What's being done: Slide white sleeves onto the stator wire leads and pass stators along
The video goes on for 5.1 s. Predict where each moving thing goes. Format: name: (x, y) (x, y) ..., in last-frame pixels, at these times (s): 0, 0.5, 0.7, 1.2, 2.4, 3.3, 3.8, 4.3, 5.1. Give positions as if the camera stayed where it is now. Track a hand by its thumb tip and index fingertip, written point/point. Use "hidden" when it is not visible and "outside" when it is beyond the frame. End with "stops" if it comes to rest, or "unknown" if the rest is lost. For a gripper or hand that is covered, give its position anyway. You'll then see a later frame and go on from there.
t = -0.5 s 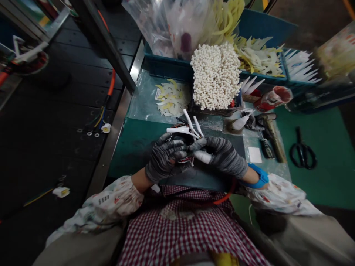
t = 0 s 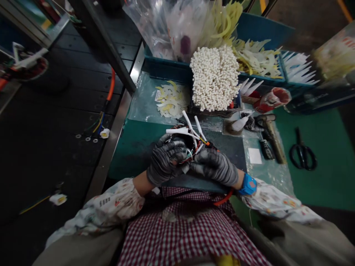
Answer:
stator with orange cable and white sleeves: (183, 148) (184, 147) (181, 146) (182, 144) (173, 144) stops
white zip tie: (194, 164) (195, 167) hidden hidden hidden (195, 135) stops
white zip tie: hidden hidden hidden hidden hidden (215, 116) (187, 170) (179, 160) (178, 162)
left hand: (190, 164)/(190, 157) (183, 161)/(186, 157) (178, 159)/(183, 157) (168, 155)/(179, 163) (162, 151)/(171, 152) (175, 159)/(170, 157) (169, 156)/(171, 157) (177, 162)/(174, 157) (178, 162)/(175, 156)
right hand: (193, 171)/(190, 172) (192, 136)/(190, 126) (189, 142)/(187, 123) (187, 159)/(183, 151) (175, 158)/(172, 153) (241, 111)/(247, 116) (217, 170)/(219, 179) (178, 153)/(177, 144) (178, 160)/(175, 158)

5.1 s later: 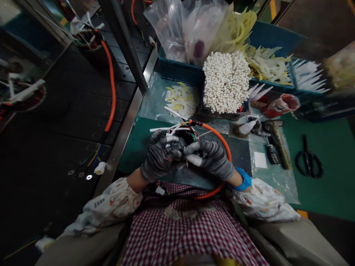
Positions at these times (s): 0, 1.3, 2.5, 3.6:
stator with orange cable and white sleeves: (183, 144) hidden (190, 163) (213, 152)
small white glue bottle: (247, 127) (257, 124) (204, 185) (231, 161)
white zip tie: (204, 134) hidden (208, 177) hidden
white zip tie: (186, 160) hidden (201, 200) (221, 181)
right hand: (186, 157)/(184, 156) (248, 125)/(252, 127) (196, 186)/(195, 183) (218, 164)/(220, 154)

